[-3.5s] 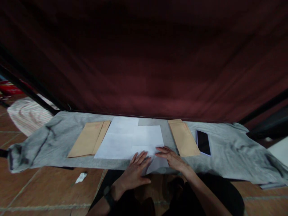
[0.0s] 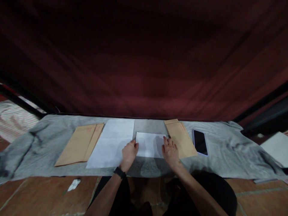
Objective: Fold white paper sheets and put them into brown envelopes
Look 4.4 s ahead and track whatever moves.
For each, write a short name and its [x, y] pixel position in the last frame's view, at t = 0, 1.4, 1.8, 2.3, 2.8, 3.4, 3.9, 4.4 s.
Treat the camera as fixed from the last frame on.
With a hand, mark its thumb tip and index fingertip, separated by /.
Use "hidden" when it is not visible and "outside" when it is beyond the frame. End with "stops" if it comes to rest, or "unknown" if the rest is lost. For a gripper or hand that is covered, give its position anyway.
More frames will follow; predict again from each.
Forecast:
left hand: [137, 144]/[135, 144] [144, 146]/[143, 137] [144, 146]/[143, 137] [153, 151]/[152, 141] [144, 153]/[141, 144] [154, 159]/[151, 145] [145, 144]/[148, 142] [153, 159]/[156, 160]
right hand: [164, 145]/[163, 138] [148, 146]/[148, 137] [153, 144]/[155, 136] [159, 148]/[162, 139] [164, 150]/[167, 142] [166, 144]/[166, 146] unknown

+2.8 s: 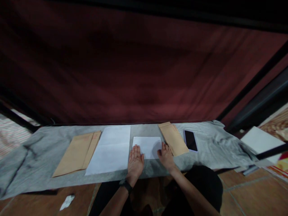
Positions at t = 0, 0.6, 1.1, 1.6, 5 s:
left hand: [142, 155]/[139, 147] [151, 159]/[148, 146] [141, 147]/[145, 145] [150, 159]/[153, 160] unknown
right hand: [160, 151]/[162, 144] [161, 144]/[161, 146] unknown

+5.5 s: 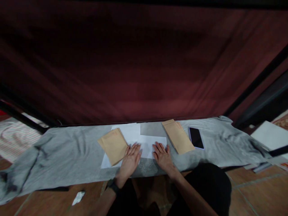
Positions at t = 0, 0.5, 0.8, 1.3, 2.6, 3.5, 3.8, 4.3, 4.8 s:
white paper sheet: [151, 147] [151, 147] [151, 147] [152, 147] [152, 147] [151, 149] [152, 157] [152, 157] [151, 151]
stack of white paper sheets: [124, 145] [124, 145] [119, 146] [118, 148] stops
left hand: [140, 155]/[141, 146] [143, 137]/[144, 137] [136, 140]/[137, 137] [150, 153]/[148, 144] [149, 158]/[146, 149] [138, 162]/[137, 150] [152, 159]/[155, 152] [147, 152]/[149, 146] [143, 160]/[144, 161]
right hand: [155, 153]/[153, 146] [154, 153]/[153, 146] [155, 154]/[153, 146] [153, 156]/[152, 148] [166, 151]/[167, 145] [163, 162]/[156, 160] [164, 172]/[154, 167] [166, 170]/[156, 165] [164, 159]/[161, 156]

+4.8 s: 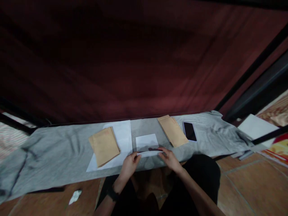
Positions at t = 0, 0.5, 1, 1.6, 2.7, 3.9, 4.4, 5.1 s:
white paper sheet: [148, 146] [148, 143] [147, 142] [147, 142] [147, 142] [148, 142] [146, 142] [147, 138]
left hand: [139, 155]/[141, 156] [138, 146]/[137, 145] [138, 143]/[136, 142] [138, 142]/[136, 140] [146, 148]/[143, 139] [147, 143]/[144, 136] [141, 147]/[138, 140] [136, 136]/[136, 134]
right hand: [160, 153]/[157, 150] [159, 143]/[157, 139] [158, 141]/[157, 138] [150, 146]/[148, 140] [157, 145]/[156, 138] [154, 145]/[154, 137] [154, 145]/[154, 137] [155, 142]/[151, 140]

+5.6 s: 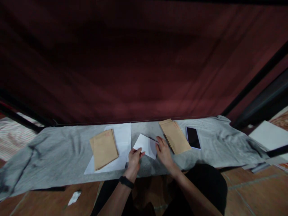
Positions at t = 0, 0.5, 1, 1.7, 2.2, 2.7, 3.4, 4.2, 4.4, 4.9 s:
white paper sheet: [146, 146] [148, 145] [149, 147] [149, 147] [148, 146] [148, 146] [150, 148] [149, 137] [149, 146] [148, 145]
left hand: [144, 147]/[140, 151] [147, 153]/[149, 151] [147, 148]/[145, 140] [145, 148]/[142, 140] [158, 153]/[159, 146] [158, 146]/[160, 139] [147, 151]/[145, 142] [138, 147]/[140, 136] [144, 153]/[146, 144] [150, 151]/[151, 141]
right hand: [156, 145]/[155, 138] [149, 157]/[147, 148] [155, 152]/[156, 143] [153, 159]/[155, 149] [157, 160]/[158, 151] [154, 171]/[156, 156] [159, 158]/[155, 153] [161, 145]/[155, 143] [160, 153]/[153, 151] [152, 151]/[151, 143]

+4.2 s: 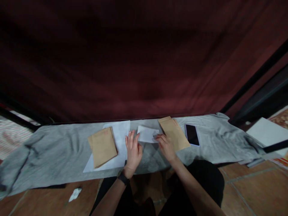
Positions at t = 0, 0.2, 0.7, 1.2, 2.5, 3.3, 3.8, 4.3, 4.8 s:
white paper sheet: [148, 135] [148, 143] [147, 143] [147, 143] [147, 143] [148, 145] [150, 145] [150, 154] [152, 153]
left hand: [137, 145]/[139, 134] [143, 151]/[144, 142] [149, 148]/[150, 139] [143, 146]/[141, 138] [143, 153]/[140, 144] [141, 146]/[141, 147] [152, 157]/[153, 157] [151, 149]/[151, 140] [144, 150]/[142, 142]
right hand: [160, 142]/[154, 141] [159, 150]/[152, 149] [151, 148]/[150, 140] [156, 146]/[157, 138] [158, 146]/[158, 138] [161, 148]/[160, 141] [157, 144]/[152, 144] [154, 149]/[150, 146] [158, 146]/[156, 146]

